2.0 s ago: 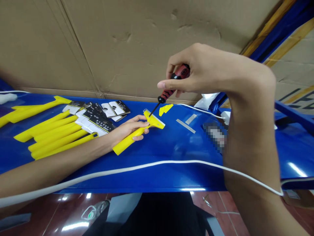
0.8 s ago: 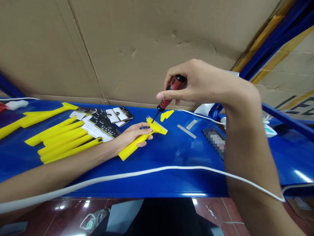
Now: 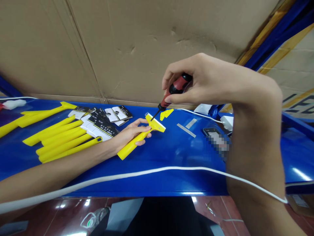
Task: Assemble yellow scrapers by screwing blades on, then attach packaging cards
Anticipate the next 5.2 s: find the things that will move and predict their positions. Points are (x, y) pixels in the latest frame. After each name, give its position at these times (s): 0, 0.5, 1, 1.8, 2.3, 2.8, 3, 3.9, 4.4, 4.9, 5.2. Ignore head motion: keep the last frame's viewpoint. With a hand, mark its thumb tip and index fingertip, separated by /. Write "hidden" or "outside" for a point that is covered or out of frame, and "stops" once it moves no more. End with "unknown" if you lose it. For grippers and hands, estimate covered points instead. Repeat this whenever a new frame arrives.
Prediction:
red and black screwdriver: (169, 98) (169, 98) (169, 101) (167, 100) (167, 97) (169, 101) (170, 98) (166, 95) (164, 93) (161, 93) (162, 91)
right hand: (168, 105)/(165, 99) (167, 107)/(167, 100) (164, 105)/(172, 101) (161, 107)/(169, 103) (165, 105)/(166, 101) (161, 95)/(174, 104) (168, 106)/(165, 92) (165, 105)/(159, 92) (163, 103)/(159, 93) (159, 103)/(155, 90) (161, 102)/(158, 88)

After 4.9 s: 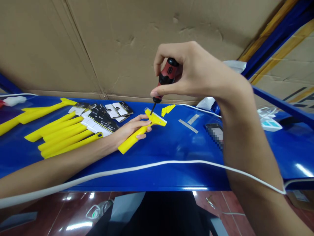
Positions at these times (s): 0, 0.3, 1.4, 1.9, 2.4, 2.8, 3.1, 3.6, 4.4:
right hand: (160, 97)/(156, 83) (162, 96)/(159, 81) (162, 97)/(163, 86) (161, 98)/(166, 87) (161, 97)/(162, 80) (157, 98)/(157, 79) (161, 98)/(160, 83) (163, 100)/(162, 87) (163, 99)/(161, 88)

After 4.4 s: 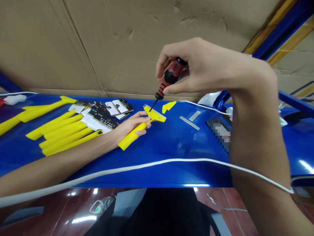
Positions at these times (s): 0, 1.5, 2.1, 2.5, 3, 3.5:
red and black screwdriver: (166, 83) (189, 63) (160, 75) (149, 83) (158, 77) (172, 55)
yellow scraper with blade: (139, 128) (139, 119) (133, 122) (131, 125) (145, 119) (144, 114)
left hand: (151, 120)/(147, 113) (146, 107)/(141, 105) (139, 109)/(143, 109) (142, 115)/(136, 118) (147, 112)/(151, 125) (146, 109)/(155, 114)
right hand: (163, 95)/(161, 84) (185, 75)/(190, 71) (158, 92)/(169, 88) (149, 103)/(153, 97) (159, 97)/(170, 89) (162, 77)/(177, 69)

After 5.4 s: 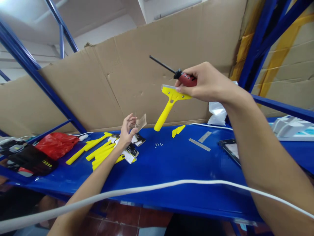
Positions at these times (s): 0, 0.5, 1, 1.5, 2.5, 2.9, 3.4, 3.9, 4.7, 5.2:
red and black screwdriver: (181, 76) (186, 63) (183, 69) (170, 83) (157, 106) (157, 112) (154, 107) (148, 118) (154, 113) (156, 105)
yellow scraper with blade: (168, 107) (160, 99) (161, 102) (152, 112) (143, 138) (144, 142) (139, 146) (134, 155) (143, 155) (146, 145)
black and white packaging card: (140, 123) (139, 125) (144, 127) (140, 128) (146, 130) (147, 132) (140, 131) (128, 138) (141, 133) (147, 128)
left hand: (137, 129)/(133, 114) (135, 131)/(144, 121) (151, 135)/(139, 119) (154, 139)/(136, 119) (157, 137)/(153, 130) (158, 137)/(153, 134) (150, 131)/(152, 139) (148, 139)/(149, 144) (155, 141)/(165, 146) (159, 137)/(155, 134)
right hand: (172, 94)/(179, 92) (174, 81)/(178, 81) (175, 86)/(178, 84) (165, 97)/(168, 96) (158, 118)/(167, 114) (159, 123)/(166, 119) (151, 122)/(163, 116) (147, 136)/(155, 125) (160, 126)/(161, 123) (153, 123)/(165, 114)

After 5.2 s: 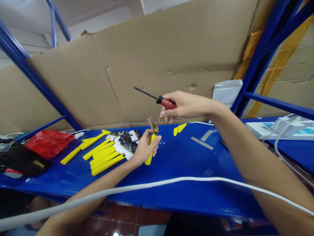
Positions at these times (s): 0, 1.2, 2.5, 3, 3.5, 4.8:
red and black screwdriver: (162, 101) (192, 82) (193, 90) (198, 132) (194, 122) (177, 133)
yellow scraper with blade: (152, 144) (128, 162) (123, 168) stops
black and white packaging card: (154, 126) (143, 151) (137, 155) stops
yellow scraper handle: (96, 138) (96, 138) hidden (135, 123) (169, 144) (162, 161)
metal scraper blade: (202, 143) (202, 143) (202, 143) (202, 143) (196, 132) (175, 142)
left hand: (163, 136)/(158, 132) (137, 153)/(127, 157) unknown
right hand: (159, 120)/(171, 111) (187, 98)/(195, 98) (188, 104)/(194, 102) (196, 141)/(200, 136) (190, 129)/(196, 128) (171, 135)/(178, 141)

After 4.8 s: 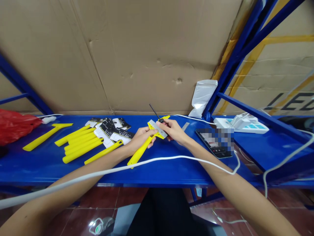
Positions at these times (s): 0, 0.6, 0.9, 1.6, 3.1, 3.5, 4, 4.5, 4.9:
red and black screwdriver: (161, 121) (165, 119) (169, 119) (168, 119) (168, 122) (167, 121) (163, 124) (159, 128) (174, 115)
yellow scraper handle: (145, 145) (140, 141) (141, 141) (142, 142) (143, 138) (143, 139) (140, 138) (140, 139) (142, 138)
metal scraper blade: (158, 128) (151, 121) (151, 122) (155, 125) hidden hidden (154, 131) (154, 139) (160, 117)
small yellow clamp plate: hidden (162, 121) (167, 124) (168, 130) (164, 129) (162, 130) (166, 135) (162, 140) (168, 120)
left hand: (160, 129)/(157, 133) (156, 122)/(152, 128) (156, 123)/(152, 129) (158, 125)/(153, 130) (161, 129)/(154, 128) (159, 125)/(157, 127) (154, 125)/(151, 128) (156, 120)/(152, 131) (151, 115)/(151, 125)
right hand: (155, 122)/(161, 129) (170, 125)/(166, 121) (168, 126)/(168, 122) (164, 128)/(168, 125) (157, 123)/(162, 126) (155, 125)/(159, 129) (152, 130)/(158, 132) (150, 137)/(154, 133) (160, 117)/(167, 117)

